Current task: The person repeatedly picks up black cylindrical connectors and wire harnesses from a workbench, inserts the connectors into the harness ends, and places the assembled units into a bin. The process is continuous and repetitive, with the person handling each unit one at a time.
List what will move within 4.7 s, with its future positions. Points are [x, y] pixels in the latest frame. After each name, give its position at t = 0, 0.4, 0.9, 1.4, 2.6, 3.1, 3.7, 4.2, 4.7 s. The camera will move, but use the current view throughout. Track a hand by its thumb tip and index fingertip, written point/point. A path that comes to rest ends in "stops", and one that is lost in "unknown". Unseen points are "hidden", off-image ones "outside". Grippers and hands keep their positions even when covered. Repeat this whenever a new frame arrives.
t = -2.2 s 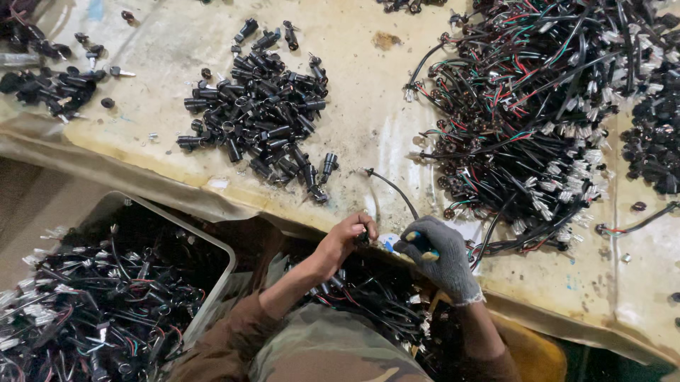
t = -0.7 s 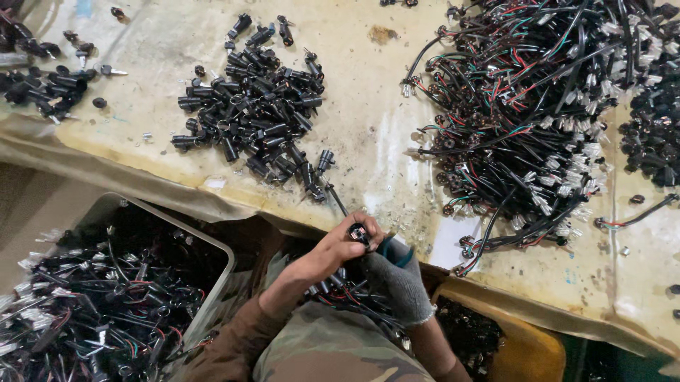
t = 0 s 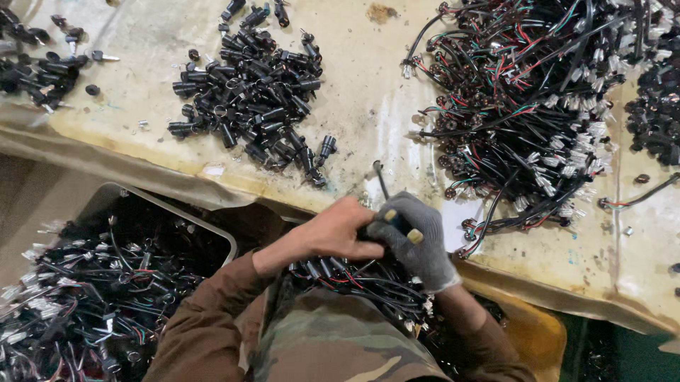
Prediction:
blue-handled pliers: [403, 226] [401, 266] [473, 274] [448, 296] [407, 224] [405, 282] [474, 264] [464, 264] [450, 214]
black cylindrical connector: [367, 230] [368, 269] [388, 309] [356, 304] hidden hidden hidden hidden hidden
black wire harness: [384, 189] [371, 214] [406, 233] [399, 254] hidden hidden hidden hidden hidden
black cylindrical connector: hidden hidden hidden hidden [366, 257] [372, 283] [392, 305] [327, 308] [324, 293]
black wire harness: hidden hidden hidden hidden [463, 185] [367, 204] [389, 233] [383, 277] [389, 275]
left hand: [378, 255]/[378, 239] [379, 291]/[377, 276] [400, 322]/[394, 300] [364, 318]/[367, 303] [361, 254]/[376, 257] [384, 308]/[385, 292] [401, 316]/[400, 294] [343, 318]/[351, 312] [326, 188]/[319, 183]
right hand: [369, 230]/[377, 219] [375, 264]/[383, 250] [467, 274]/[449, 293] [420, 270]/[428, 274] [402, 228]/[407, 217] [386, 291]/[384, 275] [480, 264]/[455, 287] [438, 239]/[435, 239] [436, 198]/[444, 201]

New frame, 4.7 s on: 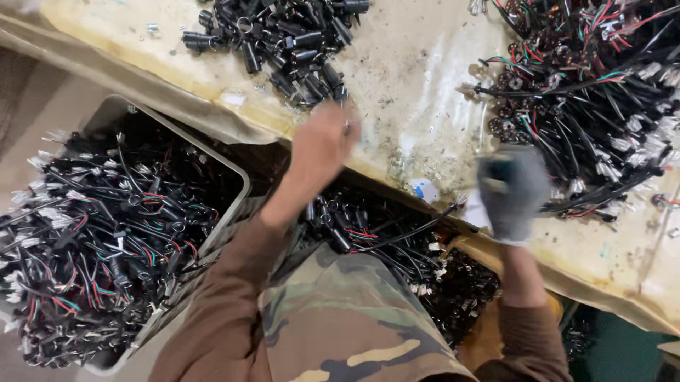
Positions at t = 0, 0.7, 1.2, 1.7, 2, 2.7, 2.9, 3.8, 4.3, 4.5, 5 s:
blue-handled pliers: [497, 175] [463, 165] [645, 243] [455, 238] [465, 211] [506, 258] [530, 204] [548, 184] [560, 172] outside [431, 161]
black cylindrical connector: [345, 127] [425, 199] [411, 213] [420, 237] [438, 202] [411, 205] [408, 213] hidden hidden hidden hidden
black wire harness: hidden [531, 159] [585, 167] [482, 188] [489, 182] [455, 182] [442, 208] hidden hidden hidden hidden
bunch of black cylindrical connectors: hidden hidden hidden hidden hidden hidden hidden hidden [378, 8] [386, 62] [377, 80]
black wire harness: hidden hidden hidden hidden hidden hidden hidden hidden hidden outside [469, 101]
left hand: [356, 126]/[348, 119] [418, 217]/[419, 192] [406, 208]/[408, 215] [416, 257]/[415, 238] [430, 221]/[426, 203] [404, 225]/[407, 213] [395, 236]/[416, 226] [387, 139]/[389, 114] [397, 31]/outside [404, 86]/[407, 46] [396, 71]/[413, 60]
right hand: [484, 154]/[493, 159] [463, 170]/[472, 162] [604, 200]/[614, 204] [423, 244]/[431, 233] [438, 200]/[447, 199] [493, 236]/[480, 234] [516, 183]/[525, 192] unknown

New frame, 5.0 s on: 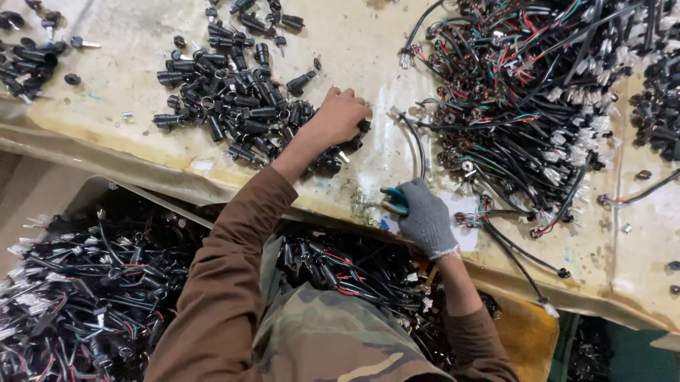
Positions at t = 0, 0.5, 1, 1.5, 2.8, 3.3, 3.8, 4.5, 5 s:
blue-handled pliers: [395, 202] [399, 202] [442, 237] [410, 248] [509, 223] [505, 211] [665, 186] [627, 195] [607, 208]
bunch of black cylindrical connectors: [340, 136] [324, 138] stops
black cylindrical connector: hidden [364, 191] [357, 232] [372, 250] [333, 273] hidden hidden hidden hidden
black wire harness: [418, 146] [415, 150] [416, 173] [380, 194] [376, 285] hidden hidden hidden hidden
black wire harness: [643, 194] [643, 194] [643, 194] [643, 194] [643, 194] [643, 194] [657, 161] [390, 169] [396, 157]
black wire harness: hidden hidden hidden hidden hidden hidden hidden [674, 186] [652, 198]
left hand: [355, 127]/[367, 116] [381, 202]/[367, 176] [365, 233]/[371, 235] [384, 272]/[382, 253] [342, 303]/[357, 269] [358, 295]/[365, 283] [356, 295]/[364, 278] [357, 299]/[366, 273] [387, 196]/[383, 175]
right hand: [390, 212]/[395, 191] [390, 209]/[399, 195] [407, 223]/[419, 218] [384, 250]/[391, 239] [499, 213]/[516, 209] [502, 194]/[513, 195] [619, 156]/[615, 169] [618, 206]/[635, 198] [588, 212]/[608, 200]

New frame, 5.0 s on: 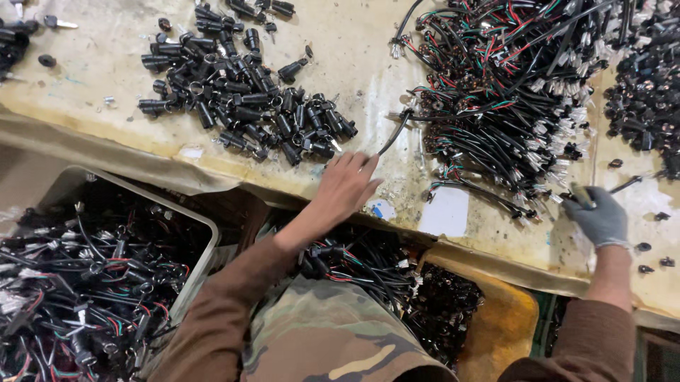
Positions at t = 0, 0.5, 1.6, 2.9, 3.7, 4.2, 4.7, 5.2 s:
blue-handled pliers: [581, 196] hidden [392, 203] [415, 264] [420, 180] [553, 208] [363, 186] [372, 186]
black wire harness: [387, 145] [407, 176] [407, 176] [407, 176] [397, 177] [539, 177] [409, 141] [407, 143]
black wire harness: [622, 186] hidden [413, 149] [370, 204] [356, 312] hidden hidden hidden
black cylindrical connector: hidden hidden [350, 215] [358, 262] [316, 297] hidden hidden hidden
black cylindrical connector: hidden hidden hidden hidden hidden [317, 173] [324, 169] [344, 221]
left hand: [377, 186]/[373, 166] [382, 156]/[400, 139] [354, 213]/[359, 215] [372, 277]/[365, 261] [321, 309]/[343, 295] [321, 186]/[336, 174] [340, 189]/[327, 166] [346, 232]/[352, 221]
right hand: [564, 200]/[582, 189] [651, 172]/[642, 172] [389, 211]/[393, 194] [376, 259]/[388, 250] [393, 185]/[405, 185] [518, 185]/[511, 173] [368, 199]/[365, 176] [364, 192]/[377, 185]

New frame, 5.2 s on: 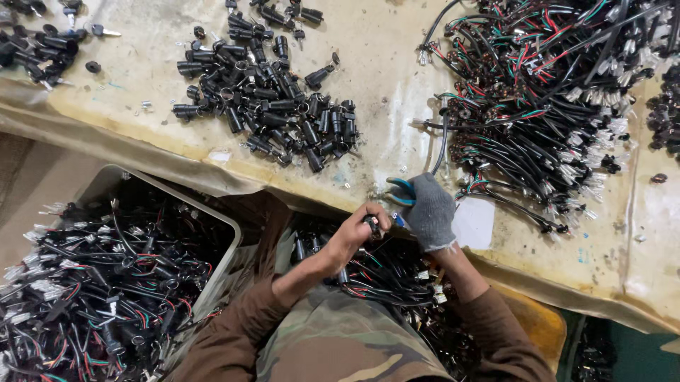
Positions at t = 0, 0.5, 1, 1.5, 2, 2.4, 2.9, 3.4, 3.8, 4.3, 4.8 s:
blue-handled pliers: [401, 192] [417, 265] [471, 272] [494, 279] [489, 258] [486, 189] [478, 188] [456, 174] [437, 176] [412, 202] [416, 196]
black wire harness: [441, 151] [403, 172] [413, 210] [412, 228] [409, 229] [394, 289] hidden hidden hidden hidden hidden
black cylindrical connector: [372, 225] [381, 257] [382, 275] [392, 308] [377, 290] [346, 282] hidden hidden hidden hidden hidden
black cylindrical connector: hidden hidden hidden hidden hidden hidden [343, 113] [348, 172] [315, 205] [403, 177] [393, 151]
black wire harness: hidden hidden hidden hidden hidden hidden hidden hidden hidden [482, 195] [473, 182]
black wire harness: hidden hidden hidden hidden hidden hidden hidden [484, 170] [450, 181] stops
left hand: [374, 236]/[380, 225] [394, 270]/[402, 250] [396, 284]/[395, 267] [402, 319]/[403, 301] [379, 309]/[386, 297] [356, 295]/[376, 272] [365, 136]/[353, 118] [352, 180]/[348, 163] [322, 205]/[324, 191] [403, 190]/[409, 172] [406, 159]/[405, 142]
right hand: [392, 197]/[406, 191] [407, 262]/[410, 242] [434, 258]/[435, 265] [491, 296]/[458, 301] [471, 259]/[455, 261] [480, 194]/[492, 182] [481, 180]/[490, 180] [439, 177]/[451, 169] [417, 181]/[426, 174] [408, 212]/[410, 194] [410, 199]/[416, 186]

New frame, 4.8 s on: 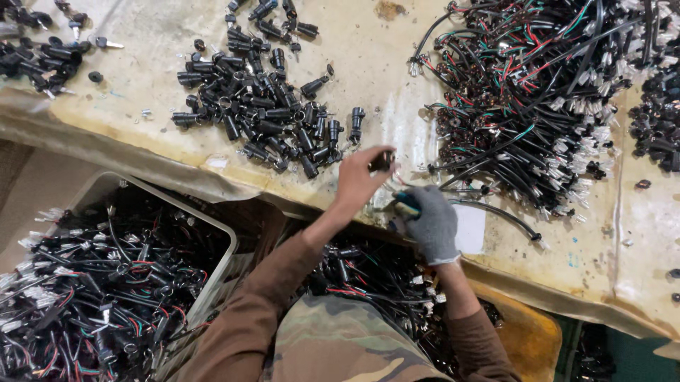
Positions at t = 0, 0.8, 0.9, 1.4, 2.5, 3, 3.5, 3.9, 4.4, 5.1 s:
blue-handled pliers: [405, 205] [401, 208] [412, 211] [407, 253] [406, 171] [410, 232] [396, 204] [401, 198] [413, 265] [417, 267]
black cylindrical connector: [381, 161] [378, 245] [378, 253] [367, 256] [343, 268] hidden hidden hidden hidden hidden
black wire harness: [459, 190] [457, 181] [456, 181] [379, 194] [380, 295] hidden hidden hidden hidden hidden
black wire harness: [425, 187] [425, 187] [425, 187] [425, 187] [440, 185] [486, 173] [453, 173] [452, 171] [366, 215] [359, 227]
black cylindrical connector: [357, 122] [357, 122] [357, 122] [357, 122] [357, 122] [356, 113] [371, 195] [370, 231] [384, 273] [375, 282]
left hand: [395, 168]/[393, 152] [386, 259]/[390, 248] [393, 271]/[394, 254] [377, 277]/[374, 260] [352, 302]/[357, 292] [367, 122]/[356, 107] [380, 209]/[375, 185] [370, 228]/[382, 230] [392, 286]/[385, 270] [386, 300]/[376, 281]
right hand: [399, 208]/[405, 194] [394, 210]/[404, 199] [400, 215]/[407, 205] [378, 262]/[383, 248] [393, 186]/[408, 181] [405, 207]/[410, 204] [399, 211]/[399, 190] [397, 203]/[404, 195] [395, 283]/[395, 256] [387, 276]/[392, 269]

